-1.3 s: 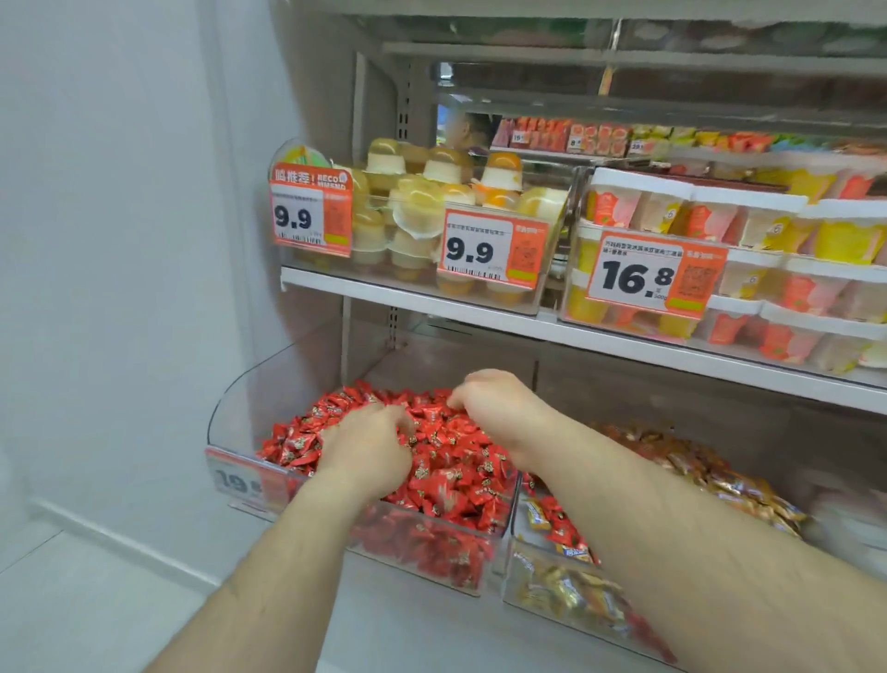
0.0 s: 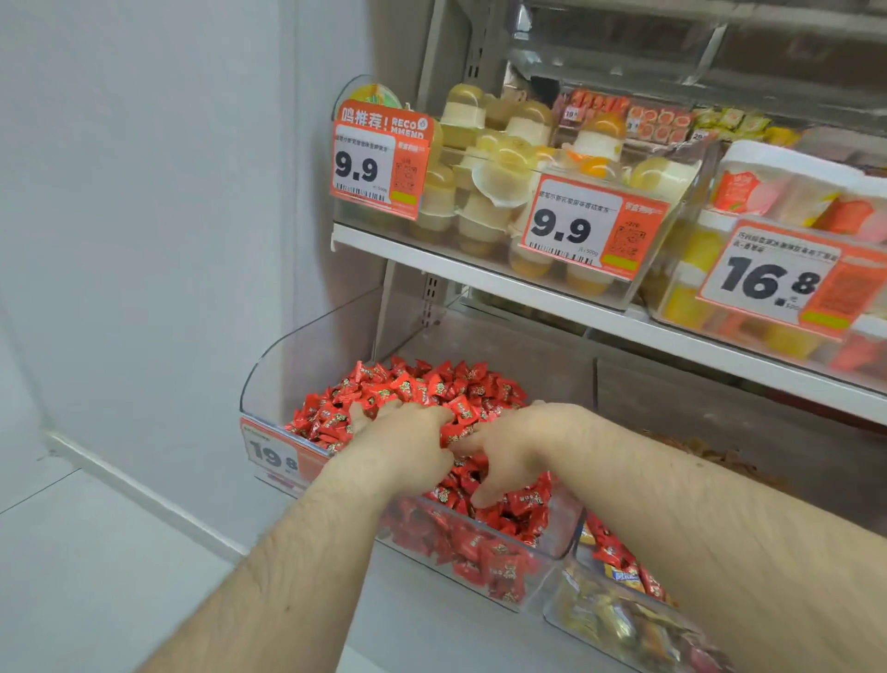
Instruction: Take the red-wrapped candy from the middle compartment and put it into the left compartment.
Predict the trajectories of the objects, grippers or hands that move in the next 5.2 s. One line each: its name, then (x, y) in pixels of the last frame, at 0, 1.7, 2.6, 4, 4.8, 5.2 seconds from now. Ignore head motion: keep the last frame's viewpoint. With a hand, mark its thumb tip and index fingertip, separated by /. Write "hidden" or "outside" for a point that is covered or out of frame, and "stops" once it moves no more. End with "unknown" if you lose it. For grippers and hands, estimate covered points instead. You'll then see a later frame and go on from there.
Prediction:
bunch of red-wrapped candies: hidden hidden hidden hidden (694, 527) (716, 543)
bunch of red-wrapped candies: hidden hidden hidden (856, 606) outside (848, 590)
left hand: (446, 450)/(453, 416) (604, 549)/(606, 557) (640, 569)/(660, 556) (672, 521)/(689, 544) (704, 555)/(699, 536) (736, 574)/(725, 549)
right hand: (471, 500)/(448, 441) (665, 605)/(684, 575) outside (854, 639)/(852, 614) outside (809, 595)/(804, 566)

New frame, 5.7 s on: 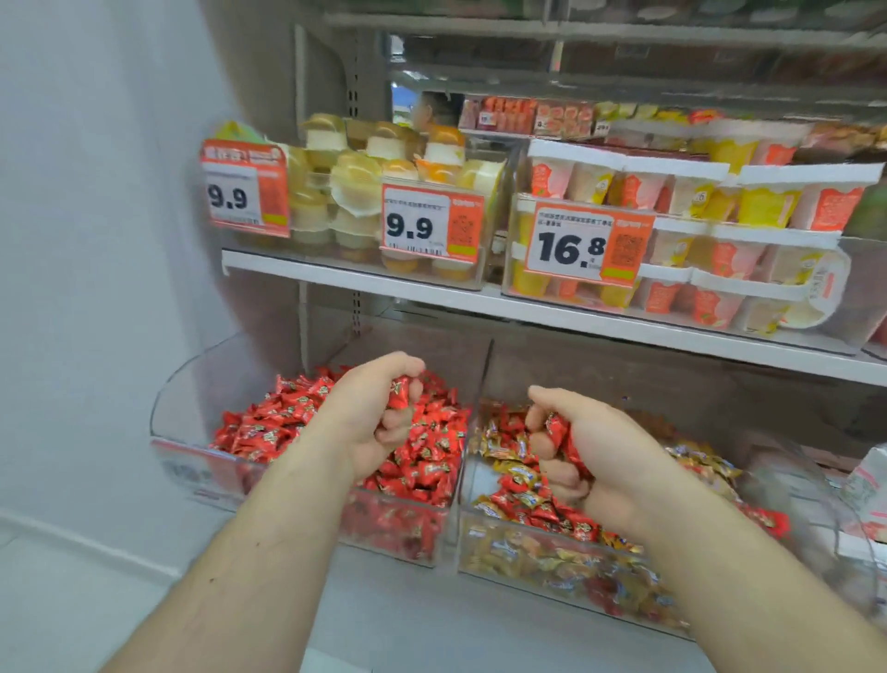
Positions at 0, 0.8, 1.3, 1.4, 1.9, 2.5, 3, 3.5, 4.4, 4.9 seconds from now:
bunch of red-wrapped candies: hidden hidden hidden hidden (711, 447) (688, 501) (744, 458) (694, 467) (403, 408) hidden
bunch of red-wrapped candies: hidden hidden hidden hidden hidden hidden (586, 453) (606, 478) (366, 407) hidden
left hand: (420, 373)/(418, 376) (398, 400)/(420, 353) (567, 488)/(596, 487) (577, 511)/(598, 497) (569, 479)/(586, 473) (576, 502)/(572, 483) (574, 472)/(587, 483) (602, 515)/(601, 500) (389, 438)/(380, 411) (461, 408)/(482, 387)
right hand: (526, 396)/(533, 425) (472, 349)/(460, 362) (672, 457)/(661, 456) (666, 488)/(658, 480) (706, 440)/(712, 448) (682, 516)/(666, 486) (724, 471)/(736, 461) (699, 483)/(720, 488) (405, 412)/(400, 395) (525, 399)/(506, 403)

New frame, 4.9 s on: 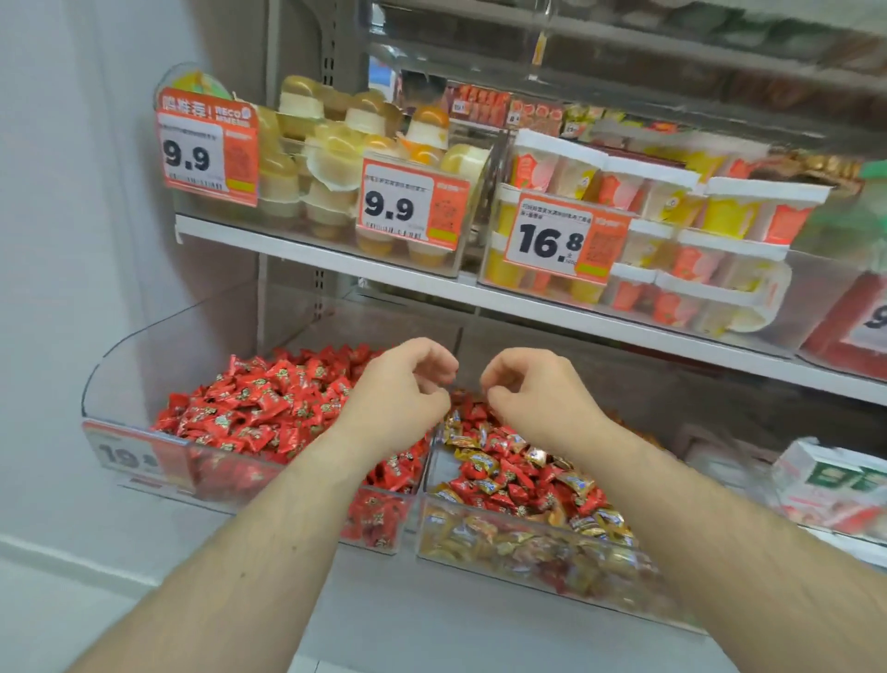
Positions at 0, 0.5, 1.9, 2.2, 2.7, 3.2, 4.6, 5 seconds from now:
bunch of red-wrapped candies: hidden hidden hidden hidden hidden hidden (474, 377) (350, 376)
bunch of red-wrapped candies: hidden hidden hidden hidden (669, 494) hidden (566, 420) (396, 346)
left hand: (434, 395)/(456, 375) (537, 464)/(553, 455) (537, 517)/(541, 495) (516, 501)/(532, 477) (630, 521)/(604, 504) (576, 458)/(581, 454) (489, 353)/(489, 361) (360, 383)/(353, 375)
right hand: (497, 389)/(479, 391) (675, 485)/(681, 489) (635, 517)/(630, 481) (688, 472)/(670, 446) (643, 497)/(660, 489) (739, 476)/(724, 473) (554, 400)/(563, 421) (385, 352)/(381, 352)

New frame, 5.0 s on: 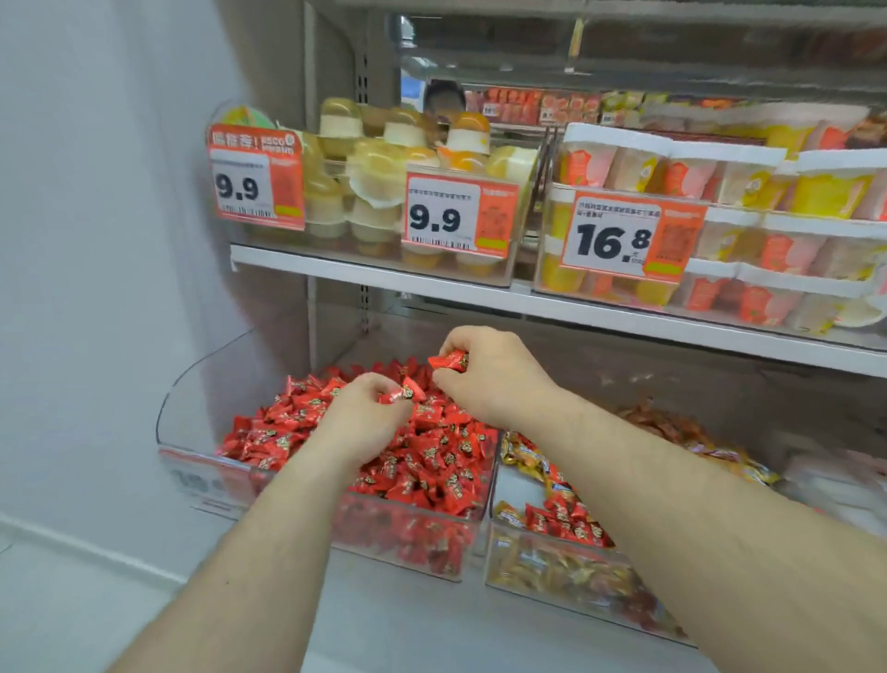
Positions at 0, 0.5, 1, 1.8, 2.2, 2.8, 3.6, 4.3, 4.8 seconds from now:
bunch of red-wrapped candies: hidden hidden hidden hidden (766, 510) (782, 480) (765, 477) (720, 473) (450, 391)
bunch of red-wrapped candies: hidden hidden hidden hidden hidden hidden hidden (607, 428) (403, 404)
left hand: (413, 401)/(405, 393) (380, 469)/(401, 464) (462, 418)/(478, 392) (589, 543)/(572, 503) (573, 526)/(593, 505) (604, 558)/(565, 540) (603, 547)/(576, 524) (618, 440)/(610, 441) (417, 416)/(407, 408)
right hand: (438, 369)/(434, 370) (436, 500)/(427, 491) (484, 415)/(479, 408) (817, 521)/(787, 500) (768, 523)/(771, 516) (806, 469)/(760, 453) (746, 475)/(792, 505) (707, 432)/(681, 446) (435, 345)/(434, 366)

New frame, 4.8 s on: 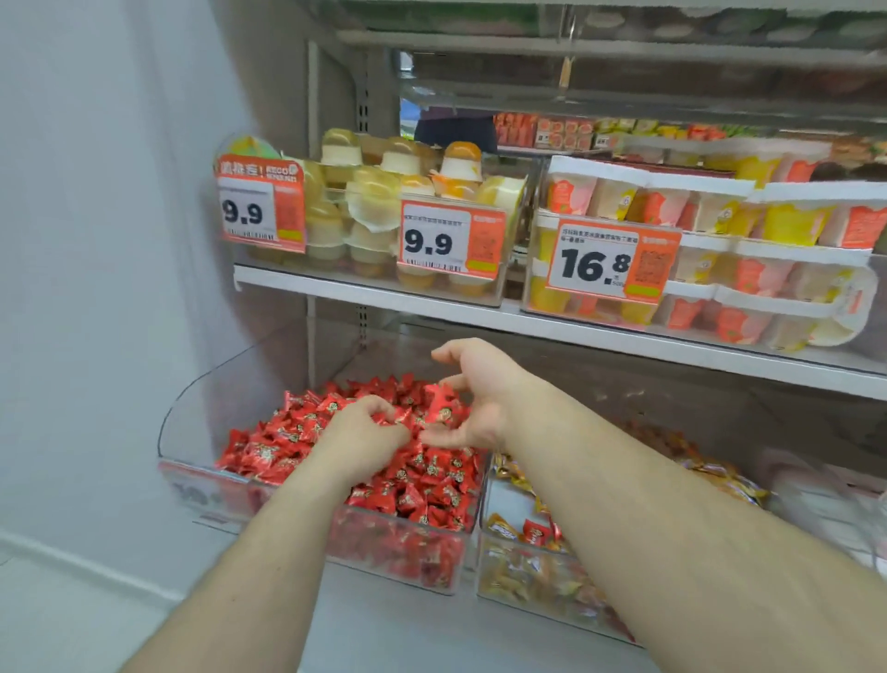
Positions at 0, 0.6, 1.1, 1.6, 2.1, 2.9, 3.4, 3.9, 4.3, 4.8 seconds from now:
bunch of red-wrapped candies: hidden hidden hidden (787, 531) (747, 551) (767, 502) (768, 508) (770, 514) (704, 488) (448, 427)
bunch of red-wrapped candies: hidden hidden hidden hidden hidden hidden hidden hidden (583, 410) (405, 428)
left hand: (411, 431)/(401, 423) (541, 438)/(563, 435) (530, 520)/(533, 523) (545, 487)/(558, 496) (565, 547)/(560, 530) (579, 503)/(596, 498) (615, 528)/(610, 523) (630, 516)/(612, 502) (567, 419)/(558, 424) (422, 454)/(414, 431)
right hand: (427, 362)/(428, 382) (608, 394)/(585, 408) (709, 547)/(779, 557) (811, 516)/(752, 507) (721, 572)/(735, 569) (761, 507)/(728, 479) (676, 523)/(706, 528) (722, 476)/(736, 488) (677, 472)/(654, 455) (426, 412)/(428, 410)

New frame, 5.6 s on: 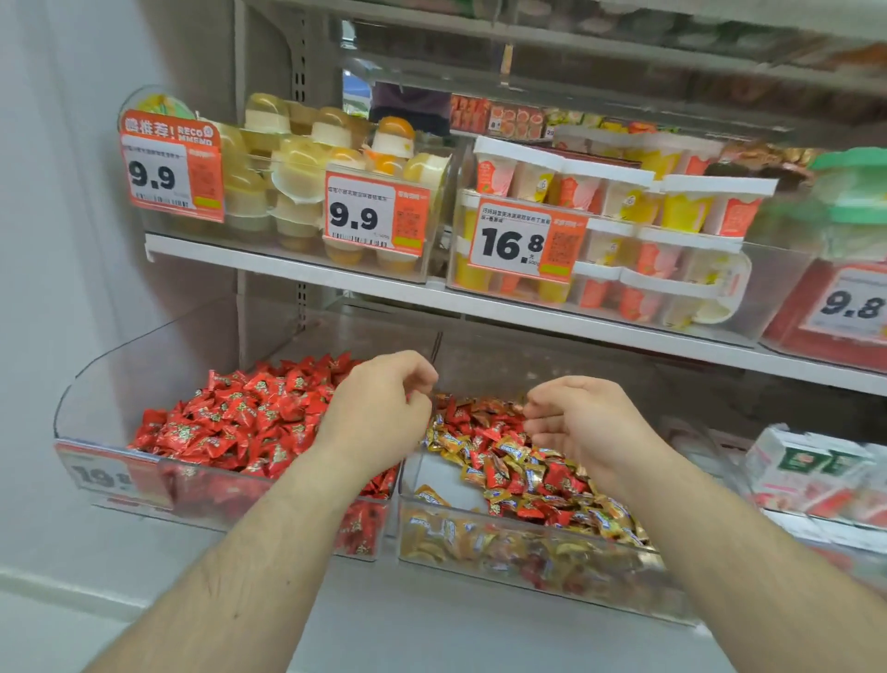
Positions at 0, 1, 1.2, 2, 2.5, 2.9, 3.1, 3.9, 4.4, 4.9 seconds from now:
bunch of red-wrapped candies: hidden hidden hidden hidden hidden (500, 452) (502, 431) hidden hidden (542, 459)
left hand: (411, 390)/(438, 384) (554, 501)/(546, 504) (577, 524)/(543, 509) (493, 500)/(478, 492) (488, 480)/(478, 479) (506, 437)/(506, 450) (499, 450)/(496, 450) (522, 517)/(526, 503) (516, 500)/(530, 494) (539, 460)/(541, 463)
right hand: (533, 399)/(526, 406) (599, 451)/(598, 463) (643, 434)/(631, 435) (566, 457)/(586, 462) (572, 465)/(598, 478) (537, 508)/(546, 501) (531, 476)/(560, 492) (647, 440)/(679, 454) (642, 434)/(637, 439) (629, 434)/(610, 421)

